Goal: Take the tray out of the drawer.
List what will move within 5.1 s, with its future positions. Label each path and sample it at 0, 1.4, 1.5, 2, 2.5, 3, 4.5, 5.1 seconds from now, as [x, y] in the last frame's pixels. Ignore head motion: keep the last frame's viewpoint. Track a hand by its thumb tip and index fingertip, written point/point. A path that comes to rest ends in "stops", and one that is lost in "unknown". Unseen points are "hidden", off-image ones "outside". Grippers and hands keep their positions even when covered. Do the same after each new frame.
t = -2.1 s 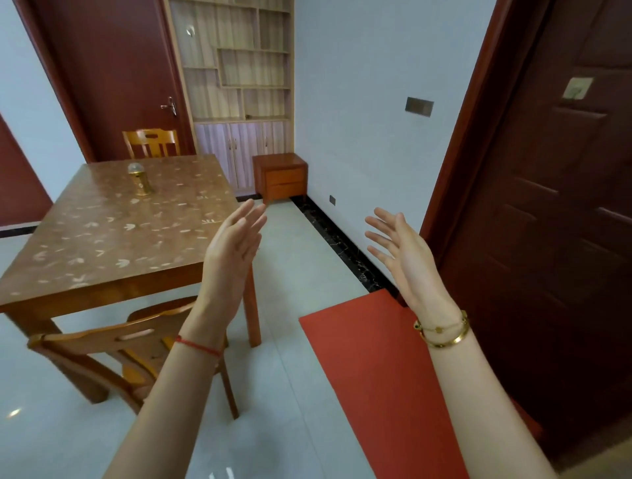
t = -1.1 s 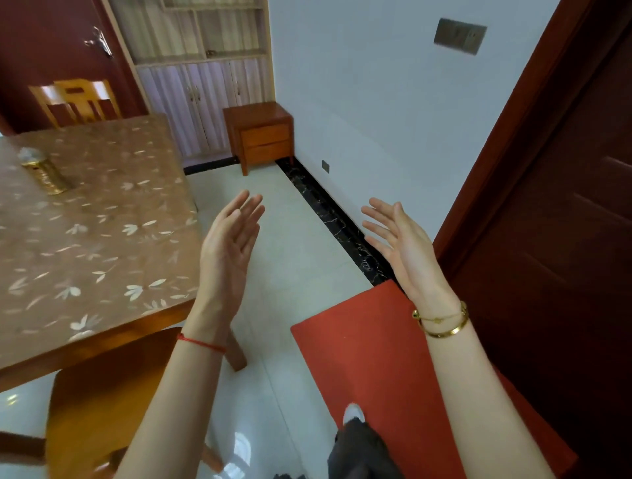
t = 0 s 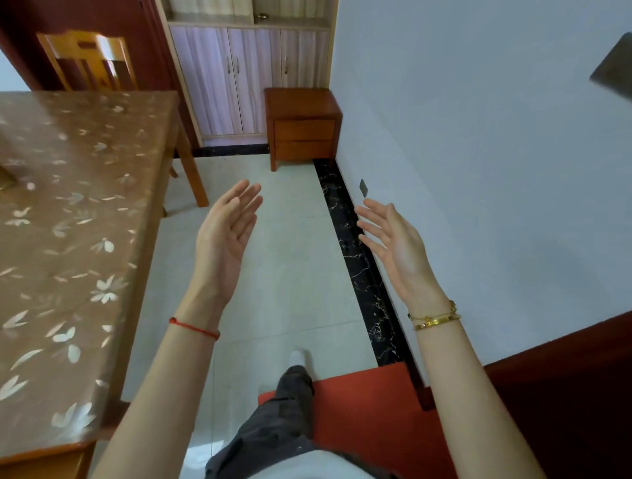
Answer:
left hand: [237, 199]/[247, 180] [304, 42]/[305, 38] [304, 40]/[305, 37] [291, 32]/[291, 31] [292, 26]/[292, 31] [295, 54]/[297, 57] [298, 121]/[299, 122] [301, 132]/[303, 134]
right hand: [388, 205]/[364, 202] [366, 43]/[355, 50] [363, 41]/[352, 48] [339, 34]/[330, 40] [330, 33]/[323, 40] [326, 58]/[321, 65] [314, 121]/[312, 125] [318, 132]/[316, 137]

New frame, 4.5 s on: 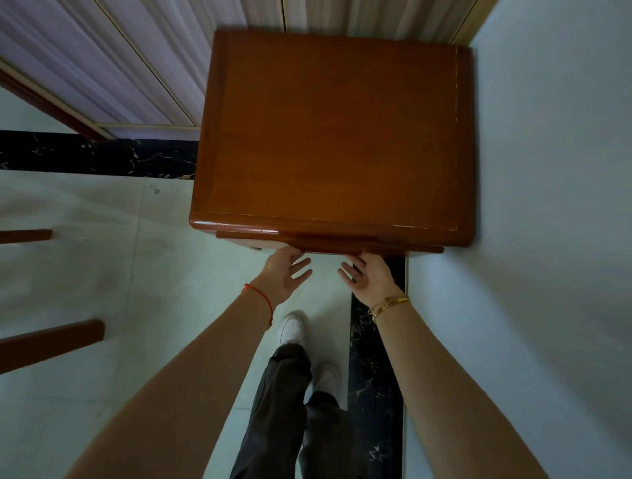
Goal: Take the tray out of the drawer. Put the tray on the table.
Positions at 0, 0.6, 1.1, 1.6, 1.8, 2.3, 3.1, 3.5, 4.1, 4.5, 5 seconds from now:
wooden nightstand drawer: [328, 244] [323, 291] stops
floral tray printed BEAUTIFUL: hidden [331, 273] [331, 273] [331, 267] [331, 266] [331, 265] [320, 353] [240, 478] hidden hidden hidden
left hand: [299, 255]/[305, 250] [291, 336]/[299, 332] [278, 319]/[288, 338] [270, 288]/[269, 287] [273, 280]/[264, 277] [267, 294]/[272, 287] [224, 407]/[225, 374] outside unknown
right hand: [357, 256]/[353, 252] [354, 336]/[346, 331] [372, 323]/[355, 338] [394, 297]/[391, 296] [389, 296]/[392, 293] [402, 298]/[397, 298] [434, 398]/[420, 380] outside unknown

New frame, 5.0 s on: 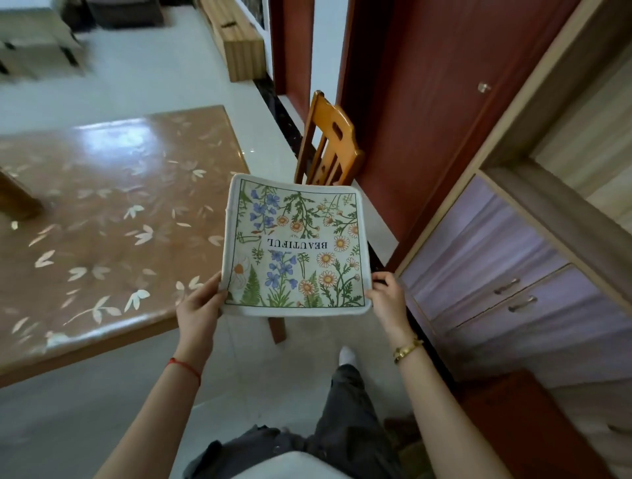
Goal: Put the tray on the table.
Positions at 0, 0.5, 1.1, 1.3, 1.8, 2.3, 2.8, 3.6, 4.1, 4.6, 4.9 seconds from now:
floral tray printed BEAUTIFUL: [296, 245] [280, 177] [228, 174] [206, 174] [184, 181] [188, 177] [193, 174] [188, 172] [194, 176] stops
left hand: [224, 295]/[222, 274] [244, 238]/[230, 227] [218, 235]/[202, 232] [201, 231]/[186, 231] [189, 228]/[175, 230] [220, 215]/[207, 226] [199, 202]/[198, 210] [234, 197]/[228, 199] [211, 217]/[204, 227] [234, 203]/[222, 212] [233, 200]/[220, 208]
right hand: [365, 293]/[368, 280] [342, 192]/[339, 184] [280, 166]/[275, 164] [257, 164]/[253, 163] [230, 165]/[225, 163] [224, 163]/[225, 170] [233, 173]/[225, 174] [222, 169]/[221, 171] [220, 160]/[207, 162] [215, 150]/[211, 151] [219, 148]/[218, 149]

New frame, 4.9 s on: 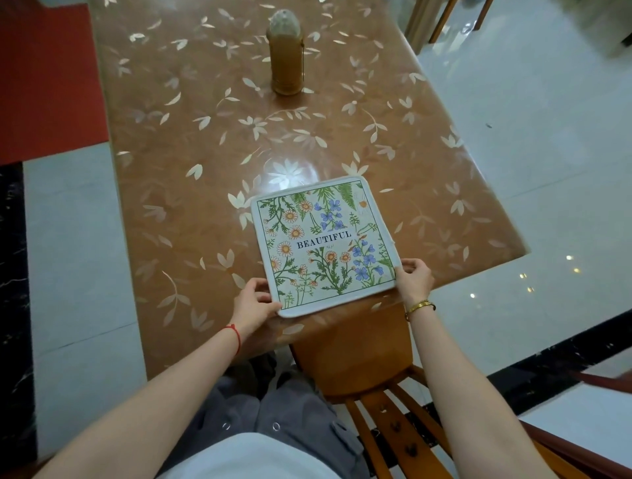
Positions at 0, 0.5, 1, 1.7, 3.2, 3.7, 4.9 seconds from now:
left hand: [282, 303]/[269, 284] [286, 305]/[273, 289] [276, 247]/[261, 220] [279, 228]/[265, 200] [292, 294]/[280, 260] [307, 320]/[296, 285] outside
right hand: [399, 267]/[400, 264] [407, 264]/[406, 262] [363, 206]/[363, 191] [346, 198]/[345, 180] [372, 268]/[384, 246] [377, 289]/[392, 265] [29, 412]/[27, 420]

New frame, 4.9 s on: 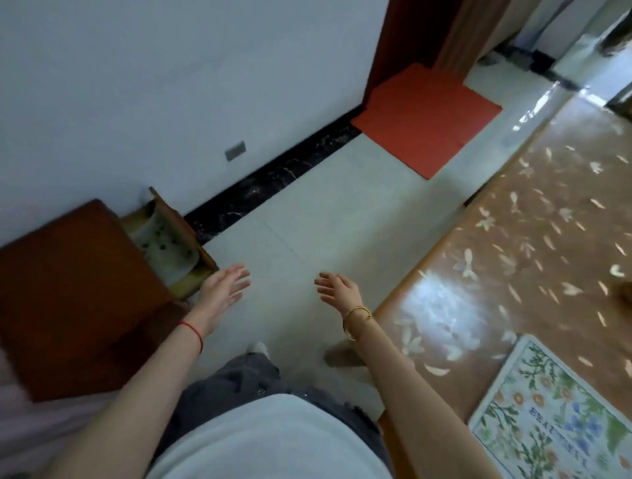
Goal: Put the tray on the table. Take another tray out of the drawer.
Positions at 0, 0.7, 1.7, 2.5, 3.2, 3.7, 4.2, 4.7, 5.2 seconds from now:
tray with yellow flowers and green leaves: [161, 249] [161, 249] [161, 249] [161, 249] [163, 247] [158, 237] [174, 202] [186, 211] [234, 308]
left hand: [240, 271]/[246, 267] [116, 231]/[123, 233] [129, 225]/[133, 231] [146, 242]/[151, 245] [178, 258]/[185, 269] [181, 248]/[181, 258] [210, 212]/[203, 220] [245, 203]/[239, 210] [306, 276]/[307, 291]
right hand: [328, 278]/[319, 278] [206, 189]/[201, 199] [140, 157]/[144, 163] [128, 195]/[137, 197] [149, 219]/[151, 220] [144, 207]/[142, 214] [154, 170]/[151, 177] [144, 178]/[138, 187] [171, 265]/[161, 282]

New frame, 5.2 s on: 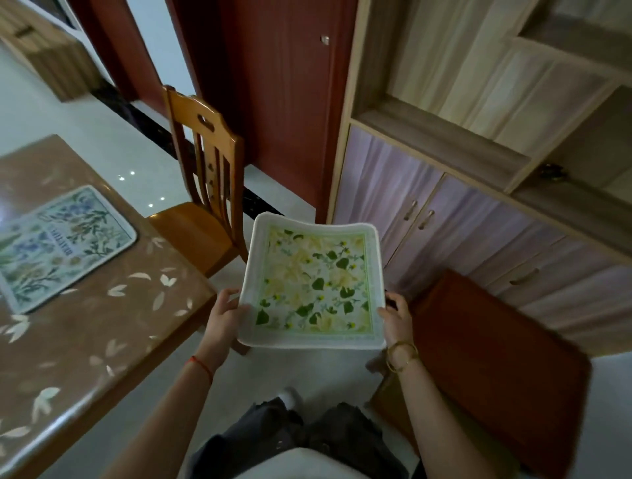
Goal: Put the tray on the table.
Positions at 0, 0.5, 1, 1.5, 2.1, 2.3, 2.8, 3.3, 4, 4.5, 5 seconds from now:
tray with yellow flowers and green leaves: [314, 281] [278, 180] [253, 81] [203, 58] [149, 70] [140, 63] [120, 42] [55, 41] outside outside outside
left hand: [249, 309]/[249, 296] [221, 214]/[219, 198] [216, 114]/[212, 99] [176, 87]/[168, 80] [142, 100]/[131, 97] [140, 93]/[130, 91] [128, 73]/[119, 68] [64, 69]/[55, 63] outside outside outside
right hand: [380, 312]/[382, 297] [336, 195]/[337, 188] [307, 93]/[304, 83] [254, 67]/[249, 56] [191, 67]/[182, 58] [176, 57]/[166, 47] [149, 33]/[140, 26] [85, 31]/[77, 28] outside outside outside

